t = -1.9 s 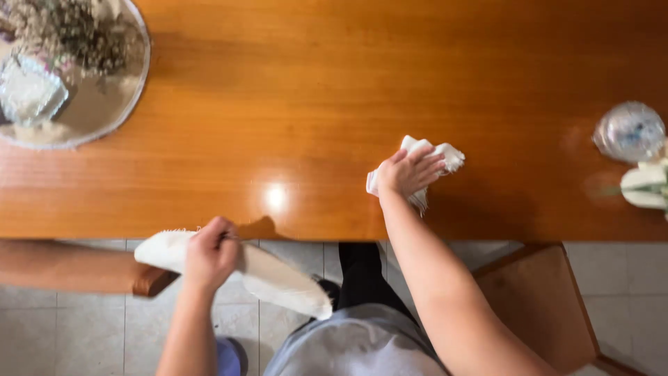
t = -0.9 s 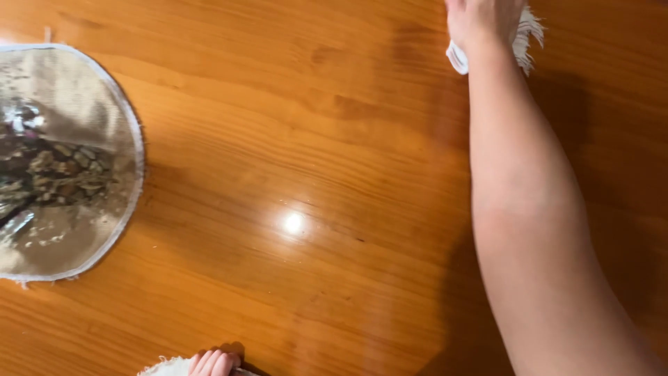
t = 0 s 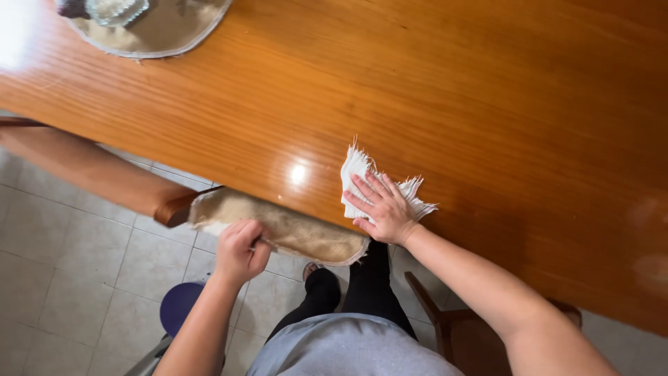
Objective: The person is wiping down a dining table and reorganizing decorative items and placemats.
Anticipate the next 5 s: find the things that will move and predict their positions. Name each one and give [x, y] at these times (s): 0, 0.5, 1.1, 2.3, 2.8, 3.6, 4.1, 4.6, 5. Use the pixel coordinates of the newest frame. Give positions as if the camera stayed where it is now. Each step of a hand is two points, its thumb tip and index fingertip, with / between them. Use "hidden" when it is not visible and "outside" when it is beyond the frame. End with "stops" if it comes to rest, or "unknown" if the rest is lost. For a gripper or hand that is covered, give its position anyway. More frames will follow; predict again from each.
white frayed cleaning cloth: [378, 193] [310, 219] stops
round burlap placemat with white trim: [280, 228] [343, 257] outside [521, 51] stops
round cut-glass dish: outside outside outside outside outside [581, 128] [479, 46] [472, 48] [480, 51]
left hand: [261, 240]/[262, 239] [330, 205]/[331, 198] outside [488, 207]/[497, 185] [621, 221]/[660, 170] [550, 168]/[568, 98] [482, 87]/[464, 24] [483, 87]/[456, 25] [613, 206]/[632, 163]
right hand: [353, 222]/[344, 193] [435, 248]/[387, 201] outside [569, 292]/[597, 287] [630, 262]/[657, 269] [607, 189]/[628, 179] [486, 37]/[505, 15] [542, 91]/[583, 63] [665, 232]/outside

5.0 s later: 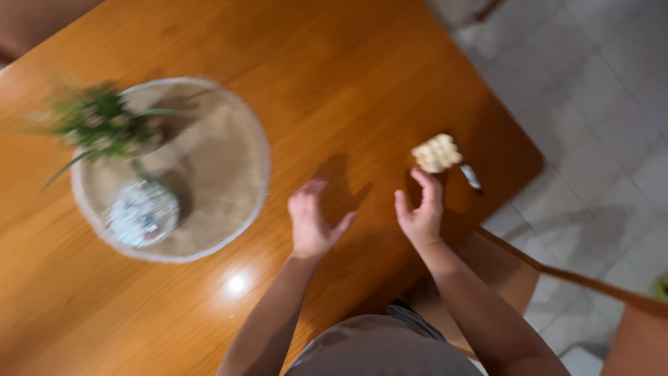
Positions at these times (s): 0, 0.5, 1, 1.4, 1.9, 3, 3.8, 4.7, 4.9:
cream bubble cube candle: [436, 154] [423, 156] [240, 159] [221, 111] stops
small tube with black cap: [472, 179] [453, 180] [353, 169] [253, 132] [231, 103] stops
left hand: [351, 213]/[322, 183] [420, 178]/[404, 146] [261, 170]/[226, 167] [259, 182]/[211, 184] [234, 305]/[212, 305] outside outside outside outside
right hand: [397, 192]/[410, 173] [452, 188]/[460, 181] [357, 177]/[361, 170] [264, 141]/[264, 133] [265, 173]/[260, 155] outside/[123, 363] outside outside outside

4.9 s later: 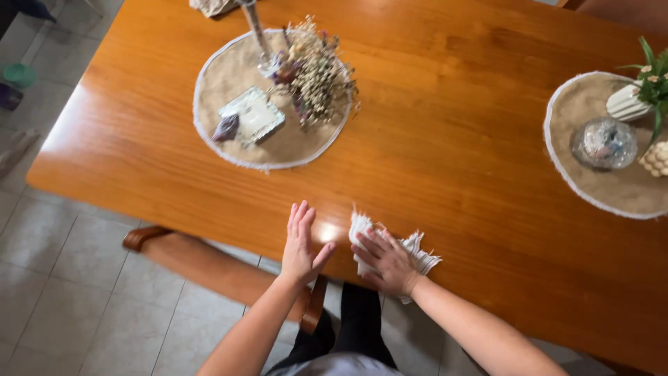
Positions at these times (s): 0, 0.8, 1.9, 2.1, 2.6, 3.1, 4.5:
square glass trinket box: [250, 117] [264, 104] [380, 129] [477, 156] [557, 199] [546, 187] [546, 187]
small jar of white and purple dried flowers: [316, 75] [316, 75] [497, 149] [574, 196] [632, 262] [618, 240] [618, 240]
tall glass vase of colorful dried flowers: [257, 31] [257, 31] [257, 31] [257, 31] [257, 31] [257, 31] [573, 112]
left hand: [336, 243]/[313, 209] [282, 137]/[239, 89] [372, 163]/[365, 112] [455, 191]/[465, 135] [526, 231]/[553, 179] [383, 123]/[355, 107] [573, 128]/[573, 115]
right hand: [362, 274]/[352, 245] [339, 170]/[349, 139] [453, 166]/[473, 159] [551, 211]/[549, 207] [606, 286]/[592, 259] [409, 228]/[443, 205] [493, 195]/[509, 183]

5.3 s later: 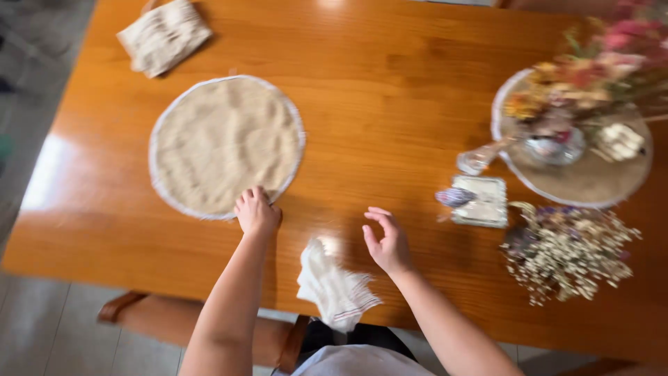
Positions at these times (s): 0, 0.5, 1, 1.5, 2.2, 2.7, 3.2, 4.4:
white frayed cleaning cloth: [334, 287] [334, 287] [334, 287] [334, 287] [324, 259] [337, 129] outside [262, 248]
round burlap placemat with white trim: [227, 146] [120, 292] outside outside [140, 338] [162, 318] hidden [55, 352]
left hand: [272, 202]/[263, 189] [64, 313]/[42, 313] outside outside [165, 295]/[158, 296] [188, 290]/[178, 289] [202, 319]/[189, 333] [56, 318]/[38, 337]
right hand: [366, 225]/[369, 214] [177, 236]/[170, 210] outside outside [289, 277]/[298, 244] [305, 116]/[338, 102] outside [224, 255]/[252, 229]

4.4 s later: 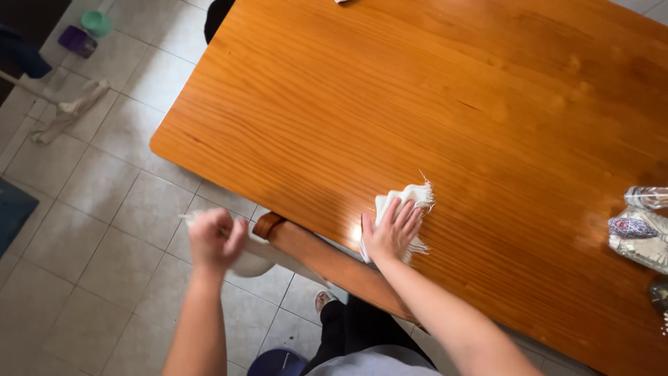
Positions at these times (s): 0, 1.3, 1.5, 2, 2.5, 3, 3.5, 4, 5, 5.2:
white frayed cleaning cloth: [399, 217] outside outside [348, 87] [315, 194] [316, 172] [317, 150] stops
round burlap placemat with white trim: [248, 256] [227, 70] [221, 77] [215, 148] [185, 173] [345, 164] [534, 20] [492, 79] [480, 68] [480, 68]
tall glass vase of colorful dried flowers: [649, 197] [649, 197] [649, 197] [649, 197] [649, 197] [649, 197] [649, 197] [649, 197] [581, 32] [523, 7]
left hand: [244, 224]/[226, 236] [272, 140]/[254, 136] [268, 129]/[252, 128] [268, 116]/[252, 120] [239, 167]/[202, 161] [423, 84]/[432, 66] [504, 65]/[509, 62] [445, 143]/[446, 135] [437, 156]/[440, 130] [436, 157]/[439, 130]
right hand: [365, 214]/[401, 196] outside outside [326, 96]/[326, 71] [287, 207]/[300, 178] [458, 158]/[458, 157] [592, 96]/[590, 86] [558, 142]/[580, 134] [560, 47]/[568, 31] [512, 24]/[519, 7]

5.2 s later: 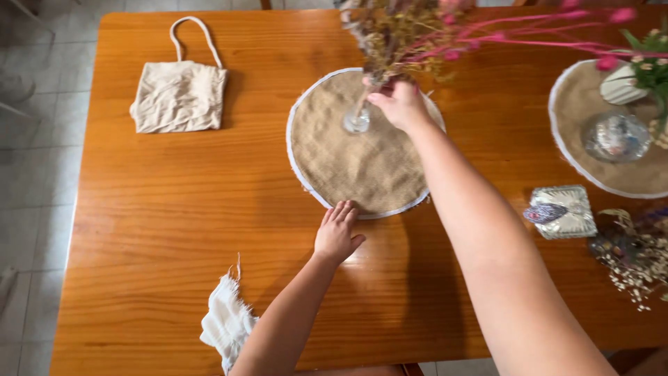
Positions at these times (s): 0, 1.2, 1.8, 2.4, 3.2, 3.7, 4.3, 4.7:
square glass trinket box: [563, 212] [560, 203] [503, 191] [369, 110] [377, 99] stops
small jar of white and purple dried flowers: [635, 256] [635, 256] [635, 256] [635, 256] [635, 256] [652, 231] [539, 182] [385, 145]
tall glass vase of colorful dried flowers: [369, 92] [319, 97] stops
left hand: [363, 238]/[354, 208] [364, 239]/[354, 208] [359, 239]/[348, 207] [348, 239]/[338, 208] [353, 247]/[349, 219] [415, 265]/[413, 236] [378, 262]/[374, 237] [347, 266]/[341, 245]
right hand: [370, 96]/[369, 80] [535, 192]/[609, 186] [486, 214]/[504, 153] [364, 110]/[345, 106] [490, 258]/[516, 249] [580, 229]/[615, 243] [489, 200]/[522, 197] [364, 177]/[396, 163]

